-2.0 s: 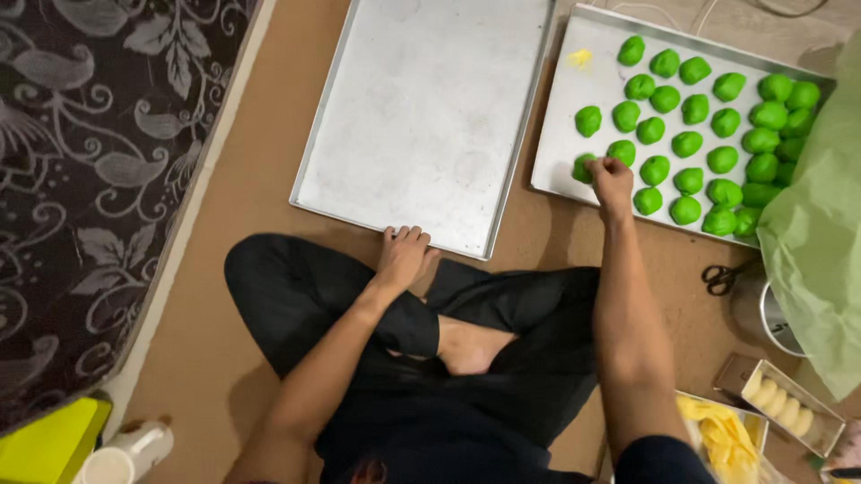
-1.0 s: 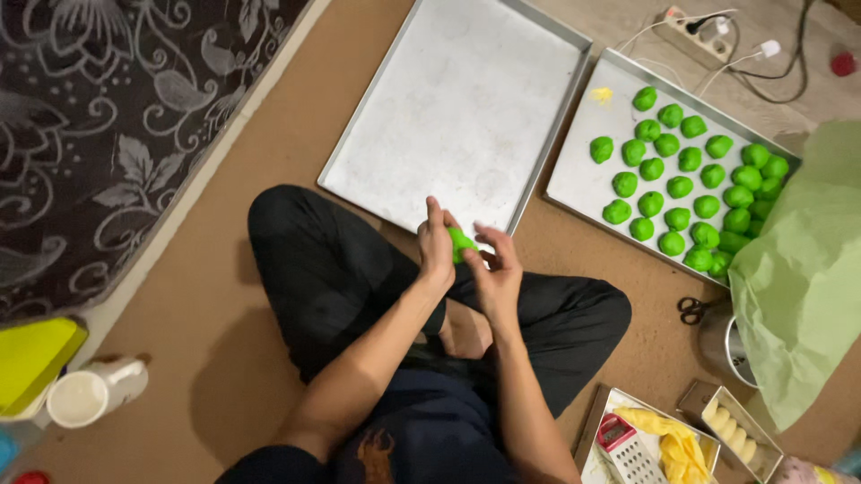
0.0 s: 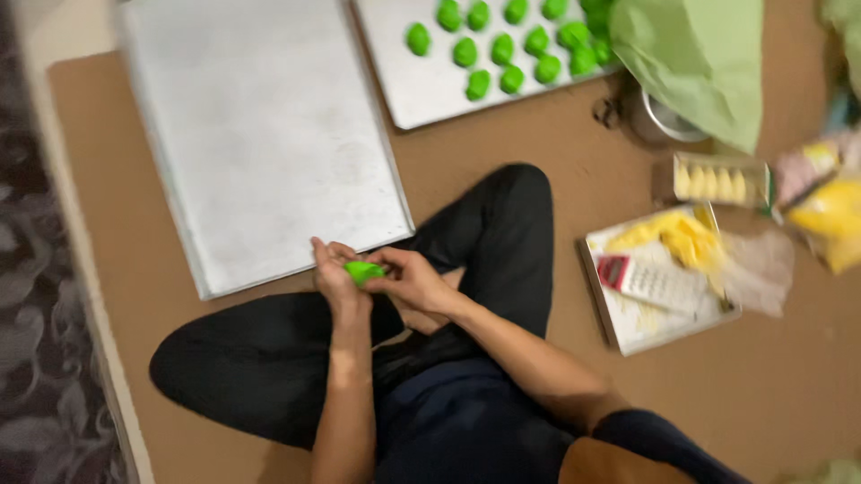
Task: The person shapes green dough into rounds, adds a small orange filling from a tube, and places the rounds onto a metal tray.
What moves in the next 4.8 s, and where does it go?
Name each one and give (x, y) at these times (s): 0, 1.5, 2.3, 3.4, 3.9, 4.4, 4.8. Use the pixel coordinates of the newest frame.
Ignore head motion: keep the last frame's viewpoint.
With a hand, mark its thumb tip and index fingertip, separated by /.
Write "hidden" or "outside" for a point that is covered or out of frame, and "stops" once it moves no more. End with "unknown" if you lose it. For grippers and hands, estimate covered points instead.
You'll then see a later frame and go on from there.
green dough ball: (363, 272) (380, 119) (342, 142) (317, 270) (380, 246) (379, 263) (385, 267)
pink piping bag of orange filling: (807, 167) (818, 168) outside (483, 264) (560, 250) (452, 289) (443, 302)
left hand: (311, 240)/(356, 257) (405, 129)/(384, 107) (376, 147)/(346, 125) (343, 269)/(315, 247) (406, 252)/(382, 220) (410, 272)/(382, 236) (409, 280)/(383, 237)
right hand: (359, 287)/(359, 264) (765, 166)/(808, 193) outside (466, 265)/(470, 233) (535, 226)/(548, 194) (431, 287)/(423, 227) (415, 279)/(416, 258)

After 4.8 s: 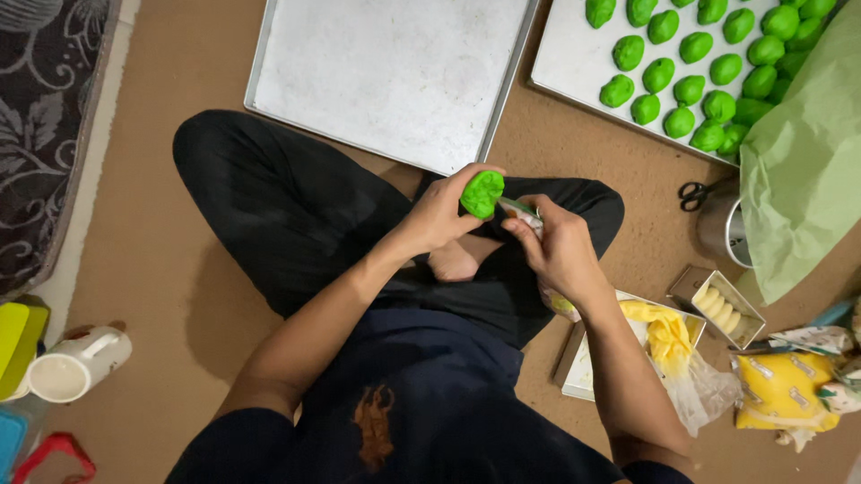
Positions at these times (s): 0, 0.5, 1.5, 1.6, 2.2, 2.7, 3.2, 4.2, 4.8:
green dough ball: (482, 194) (483, 196) (438, 155) (449, 155) (468, 161) (466, 160) (464, 179) (467, 184) (455, 191)
pink piping bag of orange filling: (549, 262) (539, 260) (528, 242) (572, 261) stops
left hand: (493, 219)/(501, 166) (492, 220)/(504, 169) (422, 140)/(444, 130) (431, 139)/(453, 128) (440, 149)/(438, 142) (474, 199)/(476, 169) (452, 174)/(456, 151) (454, 190)/(465, 167) (471, 208)/(478, 178)
right hand: (507, 223)/(514, 205) (505, 218)/(510, 211) (487, 147)/(488, 133) (482, 162)/(473, 155) (499, 168)/(495, 159) (475, 181)/(480, 161) (472, 200)/(488, 177) (478, 191)/(475, 177) (460, 213)/(458, 196)

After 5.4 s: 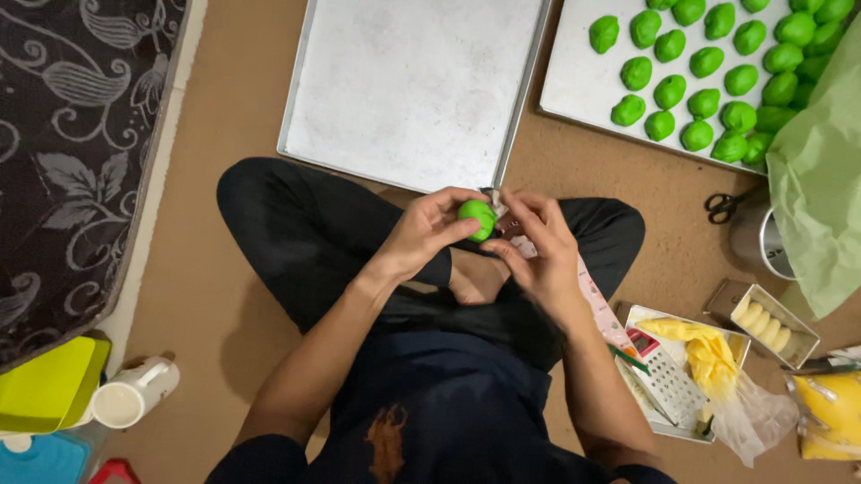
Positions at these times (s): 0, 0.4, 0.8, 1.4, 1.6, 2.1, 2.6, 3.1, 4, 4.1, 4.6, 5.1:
green dough ball: (475, 219) (476, 216) (470, 231) (479, 227) (471, 232) (466, 246) (484, 202) (479, 205) (471, 208) (466, 212) (463, 209) (425, 203)
left hand: (478, 225)/(484, 195) (481, 235)/(490, 199) (475, 240)/(486, 211) (481, 238)/(494, 207) (480, 246)/(490, 219) (476, 254)/(488, 242) (478, 208)/(475, 183) (478, 205)/(478, 185) (470, 215)/(469, 189) (466, 214)/(466, 188) (457, 206)/(457, 187) (412, 211)/(411, 170)
right hand: (486, 238)/(505, 192) (488, 224)/(490, 211) (476, 245)/(476, 226) (495, 230)/(493, 222) (484, 242)/(476, 238) (482, 254)/(477, 248) (480, 213)/(493, 192) (475, 212)/(485, 192) (476, 210)/(482, 196) (483, 209)/(480, 196) (487, 218)/(479, 186) (429, 203)/(428, 189)

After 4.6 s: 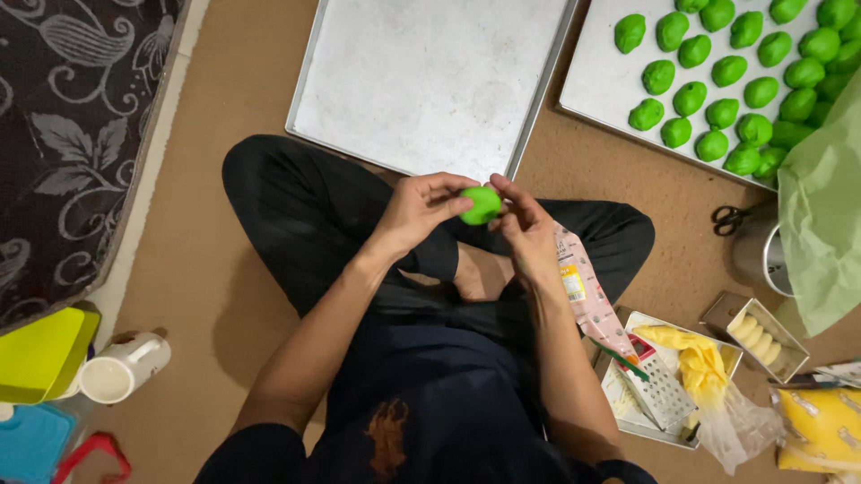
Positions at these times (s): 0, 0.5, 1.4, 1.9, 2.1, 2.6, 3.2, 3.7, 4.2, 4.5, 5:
green dough ball: (479, 204) (440, 195) (330, 111) stops
green dough ball: (646, 114) (646, 114) (646, 114) (642, 122) (640, 125) (587, 97) (477, 192) (458, 219) (459, 202) (450, 219) (467, 199)
left hand: (475, 202)/(476, 181) (429, 203)/(430, 160) (221, 132)/(272, 96) (263, 127)/(300, 101) (264, 127)/(302, 102) (441, 122)/(449, 128) (439, 139)/(471, 163) (431, 149)/(444, 190) (414, 139)/(431, 183) (423, 140)/(442, 199) (452, 202)/(452, 172)
right hand: (505, 216)/(497, 182) (444, 196)/(444, 180) (323, 150)/(310, 120) (637, 92)/(653, 76) (661, 119)/(663, 114) (580, 104)/(580, 71) (484, 178)/(485, 164) (454, 220)/(456, 207) (491, 208)/(496, 177) (469, 208)/(467, 198) (473, 211)/(469, 198)

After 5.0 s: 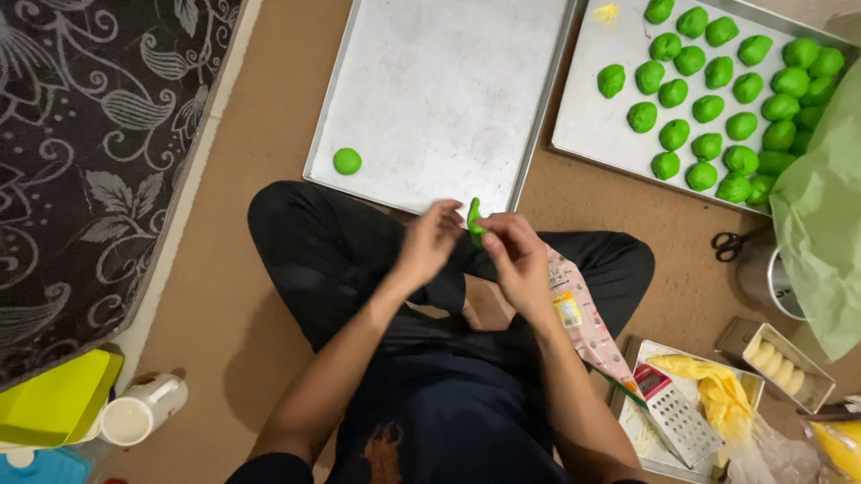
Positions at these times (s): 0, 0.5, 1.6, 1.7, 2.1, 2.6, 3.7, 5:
green dough ball: (475, 222) (441, 210) (497, 234) (502, 237) (504, 245) (503, 245) (484, 223) (482, 224)
pink piping bag of orange filling: (572, 307) (547, 290) (585, 306) (585, 309) (579, 319) (578, 318) (570, 292) (570, 292)
left hand: (461, 231)/(460, 204) (458, 229)/(449, 192) (515, 258)/(506, 214) (519, 261)/(513, 218) (510, 263)/(522, 222) (513, 264)/(521, 221) (482, 254)/(472, 195) (462, 230)/(463, 218)
right hand: (481, 235)/(477, 223) (523, 229)/(535, 208) (563, 257)/(568, 263) (567, 269)/(567, 252) (535, 265)/(546, 252) (541, 263)/(551, 258) (501, 218)/(501, 213) (484, 258)/(519, 213)

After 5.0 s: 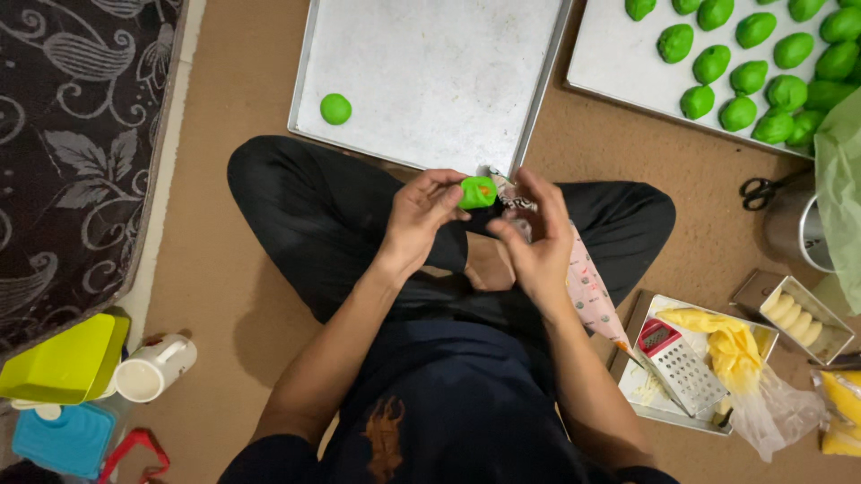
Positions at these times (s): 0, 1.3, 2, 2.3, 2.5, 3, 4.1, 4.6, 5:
green dough ball: (476, 192) (482, 207) (486, 198) (474, 216) (471, 208) (466, 204) (479, 223) stops
left hand: (460, 190)/(462, 175) (486, 228)/(478, 185) (486, 215)/(490, 197) (478, 231)/(485, 197) (483, 225)/(484, 189) (478, 221)/(476, 182) (484, 226)/(494, 198) (488, 234)/(495, 201) (491, 239)/(496, 203)
right hand: (484, 223)/(524, 170) (492, 221)/(493, 211) (493, 211)/(494, 200) (477, 230)/(480, 217) (486, 222)/(481, 202) (482, 225)/(476, 206) (489, 228)/(482, 217) (496, 232)/(499, 208) (494, 222)/(500, 218)

